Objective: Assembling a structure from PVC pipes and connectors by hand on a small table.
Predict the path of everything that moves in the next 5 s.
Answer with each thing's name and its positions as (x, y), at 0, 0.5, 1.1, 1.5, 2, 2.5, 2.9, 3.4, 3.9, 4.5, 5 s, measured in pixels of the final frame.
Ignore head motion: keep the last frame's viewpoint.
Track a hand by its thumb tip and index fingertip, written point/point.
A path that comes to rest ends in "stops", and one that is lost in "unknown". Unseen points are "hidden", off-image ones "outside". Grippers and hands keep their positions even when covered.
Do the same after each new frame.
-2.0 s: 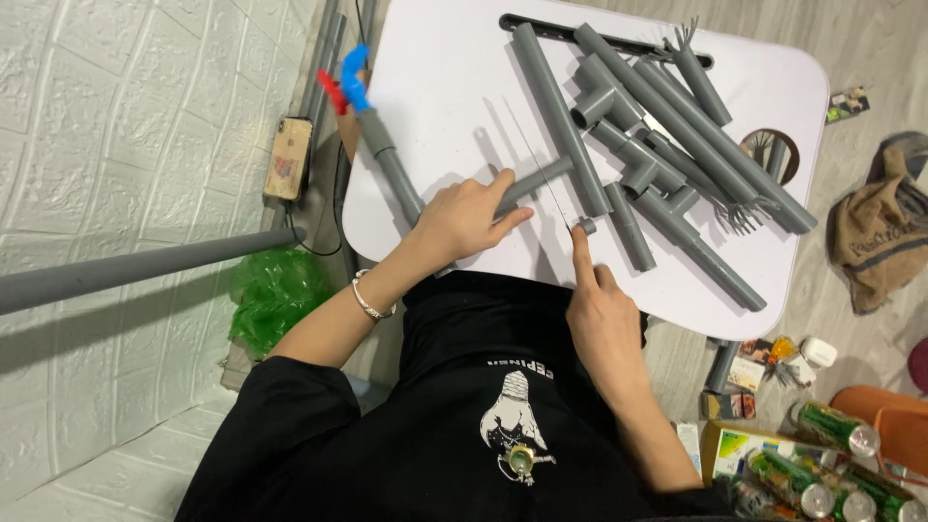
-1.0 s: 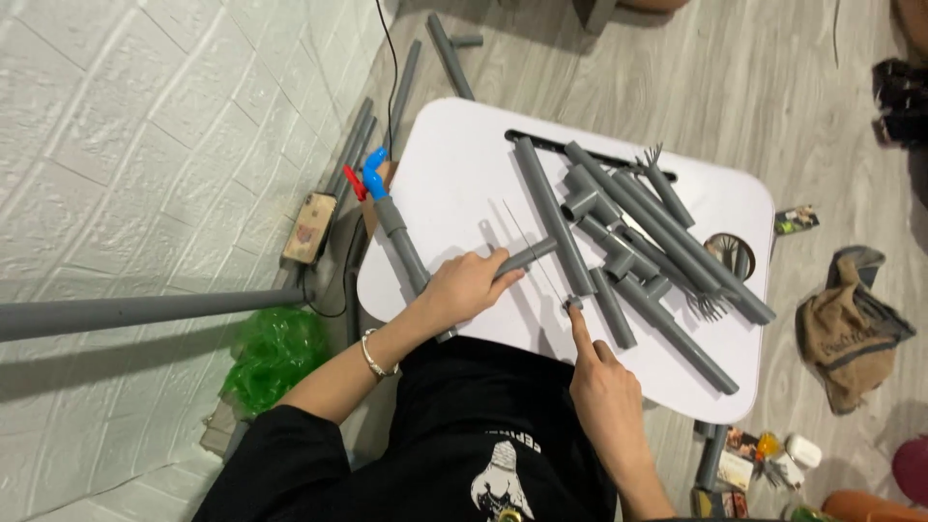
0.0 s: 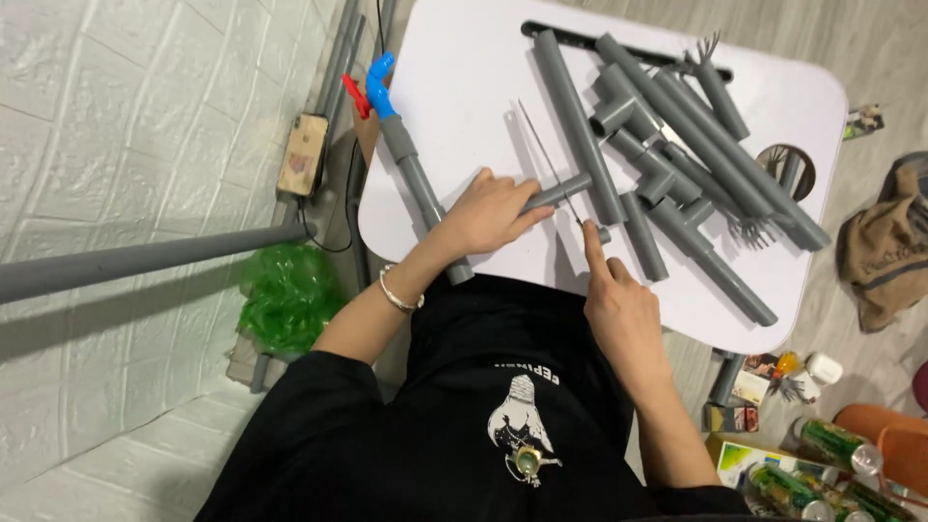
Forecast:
hacksaw blade with black handle: (570, 204) (570, 207) (580, 222) (580, 219) (577, 210) (558, 168) (579, 217) (564, 219) (605, 170) (707, 191) (838, 238)
grey T-shaped pipe assembly with blue and red tap: (422, 193) (423, 201) (422, 198) (424, 198) (420, 199) (422, 197) (425, 201) (416, 197) (419, 193) (427, 154) (428, 134)
left hand: (551, 212)/(531, 205) (549, 214)/(533, 210) (547, 206)/(531, 209) (548, 206)/(533, 211) (542, 197)/(535, 186) (545, 196)/(533, 203) (546, 201)/(532, 209) (540, 196)/(529, 202) (549, 189)/(526, 188) (535, 199)/(528, 168) (539, 216)/(528, 190)
right hand: (608, 279)/(590, 220) (610, 280)/(588, 220) (627, 302)/(599, 234) (632, 298)/(600, 231) (623, 289)/(595, 225) (610, 246)/(578, 190) (625, 300)/(599, 231) (605, 289)/(580, 227) (647, 257)/(660, 218) (680, 305)/(678, 286) (815, 336)/(827, 310)

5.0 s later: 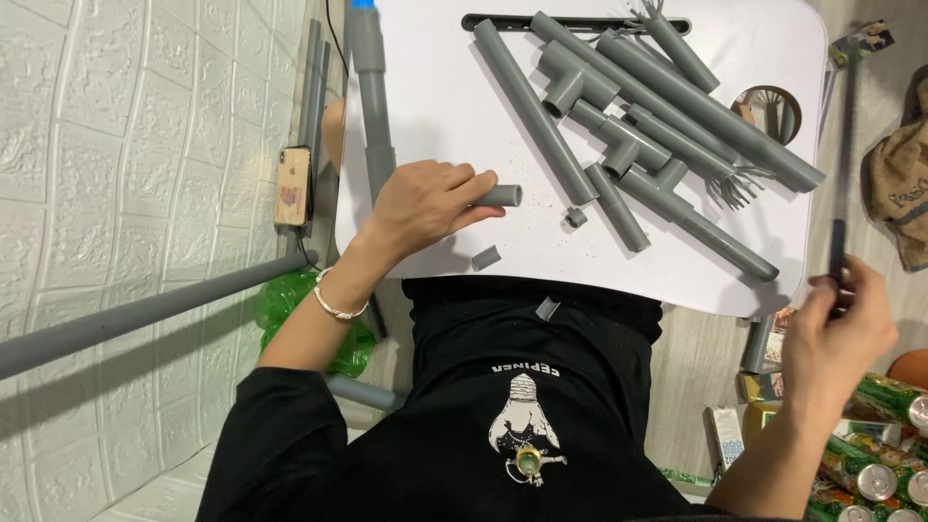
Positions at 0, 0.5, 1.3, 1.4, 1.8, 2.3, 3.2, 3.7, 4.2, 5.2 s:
hacksaw blade with black handle: (844, 174) (831, 199) (807, 199) (806, 201) (813, 192) (808, 180) (462, 269) (465, 250) (476, 247) (429, 182)
grey T-shaped pipe assembly with blue and red tap: (378, 145) (489, 66) (577, 77) (574, 79) (566, 87) stops
small grey pipe ring: (574, 218) (574, 218) (574, 218) (574, 218) (574, 218) (574, 218) (574, 218) (574, 218) (574, 218) (605, 229)
left hand: (502, 207)/(486, 183) (611, 167)/(603, 135) (673, 179)/(684, 139) (664, 179)/(684, 135) (498, 276)/(496, 227) (536, 335)/(540, 315) (570, 323)/(556, 331) (544, 336)/(543, 340) (508, 252)/(500, 251) (451, 162)/(454, 168)
right hand: (832, 286)/(843, 256) (826, 309)/(829, 291) (807, 304)/(811, 285) (812, 306)/(813, 286) (813, 281)/(820, 269) (812, 280)/(807, 274) (537, 282)/(519, 276) (525, 251)/(506, 249) (559, 243)/(549, 235) (605, 230)/(611, 206)

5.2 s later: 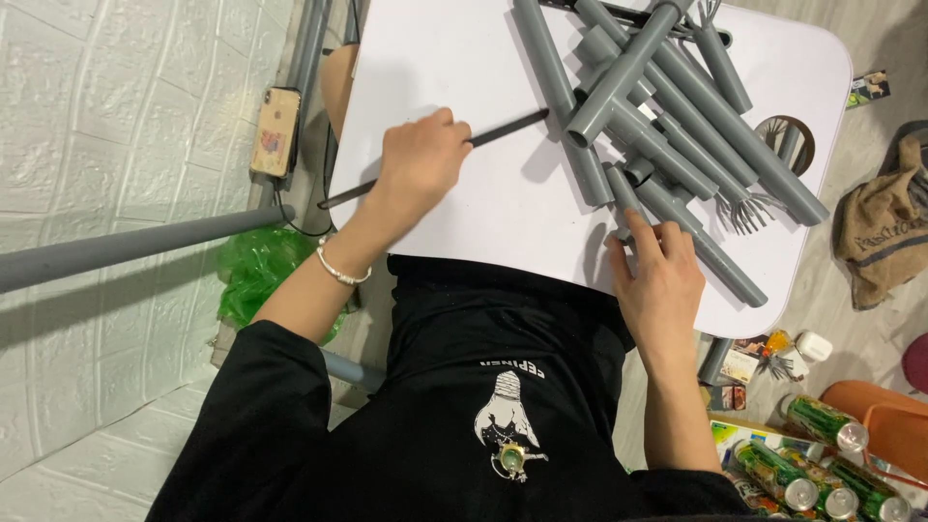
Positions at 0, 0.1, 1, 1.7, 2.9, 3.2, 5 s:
hacksaw blade with black handle: (435, 157) (432, 153) (456, 226) (497, 224) (399, 174) (404, 112) (338, 54)
long grey PVC pipe: (560, 101) (560, 101) (560, 108) (565, 111) (566, 129) (575, 130) (579, 132)
left hand: (463, 140)/(463, 146) (459, 139)/(461, 140) (489, 221)/(484, 222) (541, 211)/(533, 210) (428, 163)/(415, 167) (435, 92)/(423, 97) (369, 47)/(361, 48)
right hand: (615, 236)/(626, 213) (602, 223)/(618, 202) (596, 198)/(621, 187) (610, 187)/(635, 177) (590, 218)/(614, 202) (589, 220)/(612, 201) (602, 222)/(621, 201)

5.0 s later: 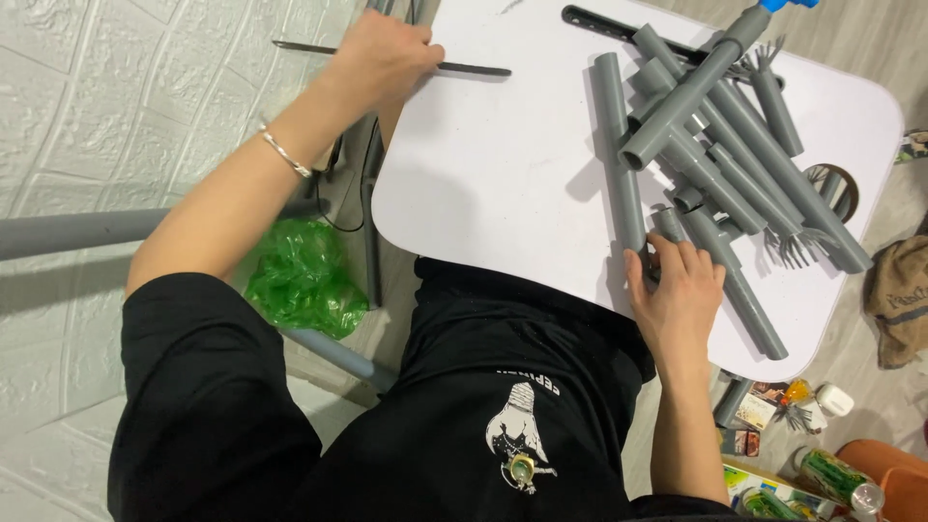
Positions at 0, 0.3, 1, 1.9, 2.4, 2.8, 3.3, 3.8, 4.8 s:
hacksaw blade with black handle: (392, 58) (430, 20) hidden (463, 14) (459, 119) outside outside outside (459, 108)
long grey PVC pipe: (621, 164) (621, 164) (621, 164) (638, 184) (635, 188) (638, 190) (637, 199) (614, 195) (614, 195)
left hand: (422, 56)/(415, 55) (467, 5)/(463, 13) unknown
right hand: (629, 253)/(650, 236) (628, 257)/(653, 240) (619, 254)/(647, 239) (673, 274)/(682, 257) (662, 277)/(674, 260) (661, 281)/(677, 259) (641, 290)/(671, 264) (636, 290)/(670, 263) (619, 277)/(645, 259)

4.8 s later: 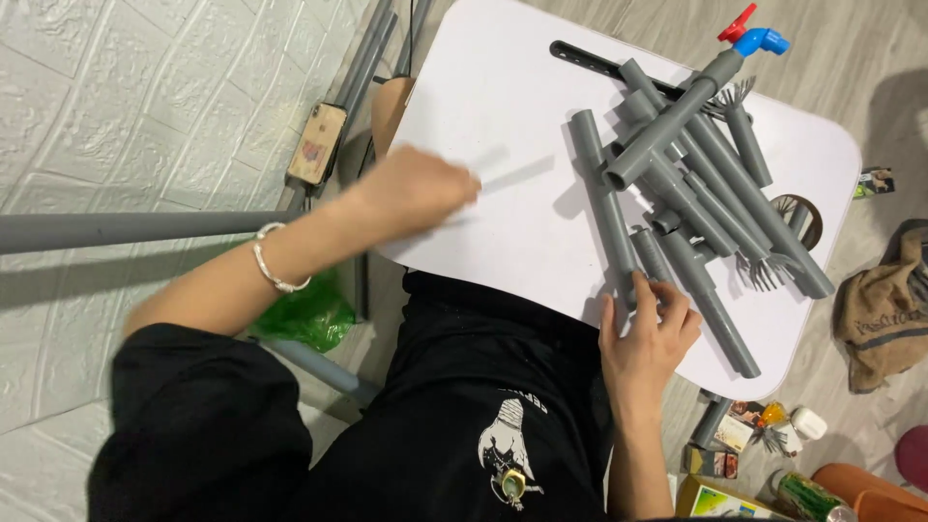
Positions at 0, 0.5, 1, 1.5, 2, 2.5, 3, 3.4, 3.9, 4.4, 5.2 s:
hacksaw blade with black handle: (464, 125) (444, 158) outside (495, 137) stops
small grey half-pipe offcut: hidden hidden hidden hidden hidden hidden hidden hidden (576, 273) (580, 280) (717, 375)
left hand: (452, 203)/(449, 201) (477, 151)/(462, 156) outside (520, 89)/(507, 100) (549, 203)/(585, 188) (563, 245)/(587, 222) (558, 247)/(588, 223) (574, 249)/(590, 234) (576, 250)/(589, 240) (585, 256)/(597, 248) (704, 375)/(705, 378)
right hand: (609, 289)/(634, 273) (608, 278)/(645, 255) (605, 286)/(635, 263) (608, 278)/(623, 256) (542, 294)/(546, 278) (550, 270)/(578, 238) (556, 270)/(572, 242) (561, 268)/(580, 242) (562, 272)/(591, 245) (570, 290)/(597, 269) (723, 397)/(744, 393)

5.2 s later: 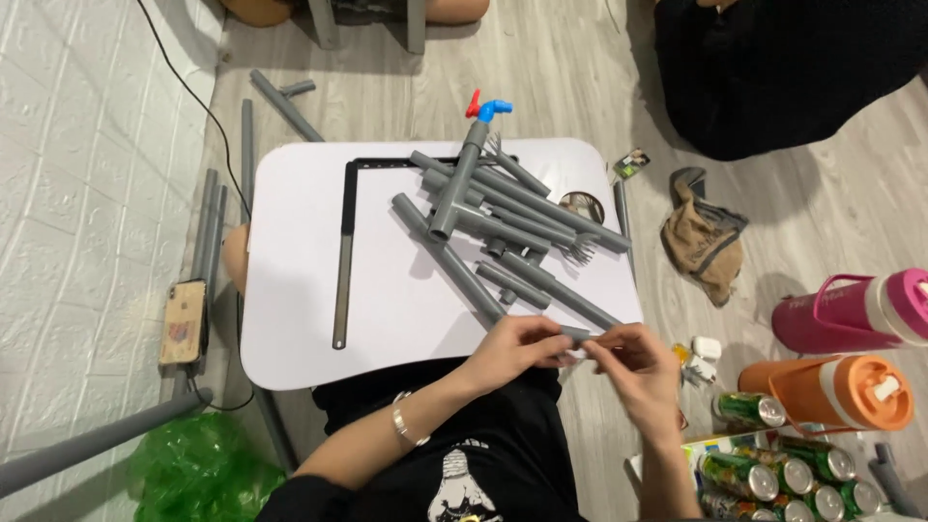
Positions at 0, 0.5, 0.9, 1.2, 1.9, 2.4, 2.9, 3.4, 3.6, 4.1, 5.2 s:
small grey half-pipe offcut: (576, 336) (621, 361) (615, 356) (612, 353) (625, 351) (629, 374) (628, 364) (627, 354) stops
left hand: (563, 342)/(572, 344) (604, 362)/(617, 360) (595, 361)/(606, 357) (603, 362)/(606, 360) (609, 364)/(611, 363) (612, 382)/(613, 381) (607, 378)/(610, 375) (604, 379)/(607, 374) (602, 377)/(603, 370) (601, 378)/(604, 370) (603, 370)/(608, 365)
right hand: (590, 351)/(601, 339) (724, 350)/(727, 330) (634, 371)/(627, 350) (624, 354)/(624, 353) (649, 355)/(644, 355) (697, 345)/(708, 351) (648, 385)/(640, 369) (649, 365)/(643, 360) (645, 356)/(643, 352) (646, 361)/(642, 361) (646, 375)/(641, 368)

